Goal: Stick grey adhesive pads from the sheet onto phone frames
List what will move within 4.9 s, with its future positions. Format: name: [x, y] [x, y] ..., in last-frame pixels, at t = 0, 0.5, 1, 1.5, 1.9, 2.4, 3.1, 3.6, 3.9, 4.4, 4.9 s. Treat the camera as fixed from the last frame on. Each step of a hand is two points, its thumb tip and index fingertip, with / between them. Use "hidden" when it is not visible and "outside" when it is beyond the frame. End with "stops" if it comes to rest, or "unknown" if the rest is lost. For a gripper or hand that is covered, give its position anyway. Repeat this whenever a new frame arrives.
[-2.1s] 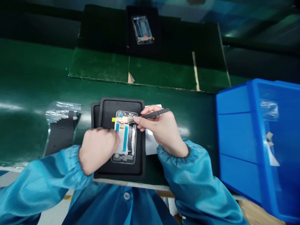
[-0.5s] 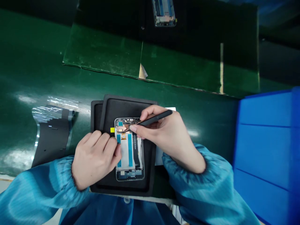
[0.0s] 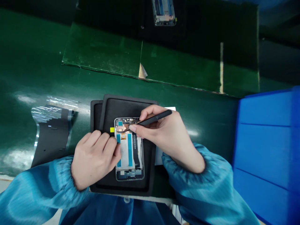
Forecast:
black tweezers: [150, 121] [149, 120] [149, 121] [150, 121] [149, 121] [173, 118] [212, 176] [199, 173] [200, 174] [200, 172] [209, 176]
left hand: [117, 144]/[111, 148] [117, 144]/[111, 148] [117, 144]/[112, 148] [117, 143]/[111, 148] [117, 145]/[121, 132] [115, 147]/[122, 134] [118, 149]/[123, 132] [163, 161]/[167, 148] [163, 161]/[166, 150] stops
right hand: [128, 126]/[141, 122] [128, 126]/[141, 122] [129, 126]/[141, 122] [129, 125]/[141, 123] [130, 126]/[141, 123] [143, 122]/[157, 120] [189, 169]/[198, 167] [181, 169]/[185, 165] [182, 169]/[187, 165] [183, 168]/[187, 165] [189, 169]/[195, 167]

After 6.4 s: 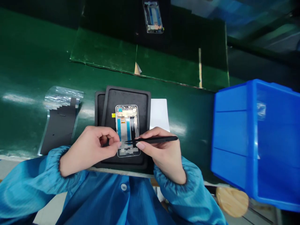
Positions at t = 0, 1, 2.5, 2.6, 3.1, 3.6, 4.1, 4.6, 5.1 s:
black tweezers: [152, 140] [149, 119] [149, 119] [149, 119] [149, 120] [149, 119] [148, 120] [148, 120] [154, 117]
small grey adhesive pad: [124, 144] [125, 121] stops
left hand: [120, 144]/[118, 148] [114, 129]/[116, 122] [115, 128]/[116, 122] [115, 129]/[117, 121] [116, 132]/[120, 119] [117, 132]/[120, 120] [117, 133]/[122, 121] [117, 133]/[118, 118] [117, 132]/[124, 120]
right hand: [134, 146]/[142, 138] [133, 119]/[138, 119] [133, 119]/[138, 119] [133, 119]/[138, 119] [133, 119]/[138, 119] [133, 119]/[138, 119] [133, 119]/[138, 119] [132, 119]/[137, 118] [134, 116]/[142, 116]

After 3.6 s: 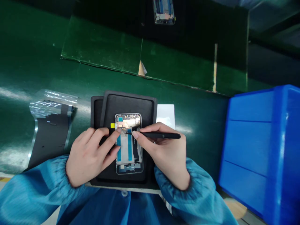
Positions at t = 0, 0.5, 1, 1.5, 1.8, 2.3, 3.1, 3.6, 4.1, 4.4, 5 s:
black tweezers: [154, 134] [153, 135] [153, 135] [160, 133] [158, 131] [156, 130] [160, 132] [200, 167] [218, 162] [207, 154] [200, 164]
black foam tray with phone frame: [128, 140] [128, 140] [128, 140] [128, 140] [128, 140] [128, 140] [128, 140] [108, 130] outside [3, 88] [3, 88]
small grey adhesive pad: [125, 132] [125, 132] [125, 132] [125, 132] [125, 132] [125, 132] [117, 129] [111, 126] outside hidden hidden
left hand: [115, 145]/[119, 131] [115, 146]/[121, 132] [115, 146]/[117, 129] [116, 145]/[124, 131] [116, 144]/[123, 131] [115, 145]/[122, 132] [114, 147]/[123, 138] [73, 136]/[72, 121] outside [35, 109]/[32, 96] [166, 156]/[172, 142]
right hand: [134, 132]/[140, 132] [134, 132]/[140, 132] [133, 133]/[139, 131] [136, 130]/[145, 129] [138, 129]/[146, 128] [138, 129]/[145, 127] [144, 130]/[148, 127] [184, 159]/[184, 154] [201, 155]/[202, 150] [190, 149]/[194, 145] [183, 160]/[188, 157]

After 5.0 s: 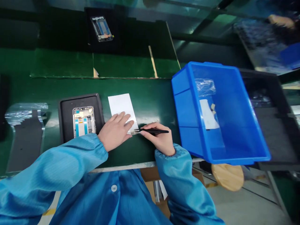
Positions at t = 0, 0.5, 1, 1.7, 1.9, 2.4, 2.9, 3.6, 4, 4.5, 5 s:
black tweezers: [151, 131] [152, 131] [150, 131] [150, 131] [151, 132] [150, 120] [100, 120] [96, 119] [95, 119] [94, 118] [97, 119]
small grey adhesive pad: [133, 133] [133, 133] [133, 133] [133, 133] [133, 133] [126, 124] [79, 129] [76, 125] stops
left hand: [130, 133]/[133, 121] [130, 133]/[133, 121] [131, 134]/[133, 121] [130, 133]/[133, 121] [130, 133]/[132, 121] [122, 135]/[119, 114] [75, 129]/[77, 131] [72, 127]/[73, 130] [72, 125]/[73, 129] [71, 124]/[72, 128] [71, 123]/[73, 125]
right hand: [140, 131]/[144, 128] [140, 131]/[144, 129] [139, 131]/[143, 129] [138, 132]/[143, 129] [139, 131]/[142, 129] [135, 121]/[142, 119] [82, 125]/[92, 122] [82, 123]/[88, 118] [82, 123]/[88, 119] [81, 123]/[87, 118] [83, 121]/[91, 119]

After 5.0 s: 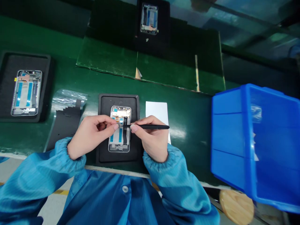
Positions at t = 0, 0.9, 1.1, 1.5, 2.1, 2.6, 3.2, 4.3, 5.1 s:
black tweezers: [146, 126] [138, 124] [138, 124] [137, 124] [137, 124] [137, 124] [137, 124] [141, 123] [140, 123]
left hand: [117, 125]/[115, 125] [112, 131]/[107, 136] [112, 132]/[107, 136] [113, 132]/[108, 136] [113, 132]/[108, 136] [113, 131]/[108, 136] [113, 131]/[108, 136] [114, 133]/[115, 122] [113, 133]/[115, 125]
right hand: [130, 125]/[136, 124] [124, 122]/[128, 123] [124, 122]/[128, 122] [124, 122]/[128, 122] [124, 122]/[128, 122] [124, 122]/[128, 122] [124, 122]/[128, 122] [127, 121]/[131, 121] [127, 120]/[132, 120]

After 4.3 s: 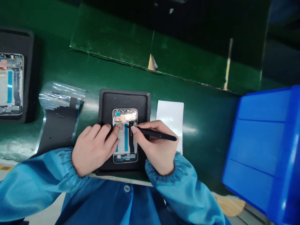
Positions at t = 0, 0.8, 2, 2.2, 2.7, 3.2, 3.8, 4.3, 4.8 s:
black tweezers: [152, 133] [151, 130] [149, 130] [151, 130] [180, 152] [226, 152] [224, 137] [247, 34] [202, 38]
black foam tray with phone frame: [124, 133] [124, 133] [124, 133] [124, 133] [120, 135] outside outside stops
black foam tray with phone frame: [177, 4] [177, 4] [177, 4] [177, 4] [177, 4] [177, 4] [177, 4] outside outside
small grey adhesive pad: [122, 126] [122, 126] [122, 126] [122, 126] [123, 125] outside hidden hidden hidden
left hand: [116, 139]/[119, 126] [115, 139]/[118, 129] [112, 143]/[117, 134] [101, 143]/[95, 129] [93, 138]/[93, 125] outside [154, 2]/outside outside/[169, 3] [206, 20]/[192, 32]
right hand: [133, 127]/[139, 128] [134, 126]/[139, 125] [134, 127]/[140, 126] [136, 127]/[141, 126] [173, 147]/[172, 142] [215, 146]/[206, 138] [213, 127]/[212, 124] [227, 31]/[221, 42] [228, 6]/[225, 29]

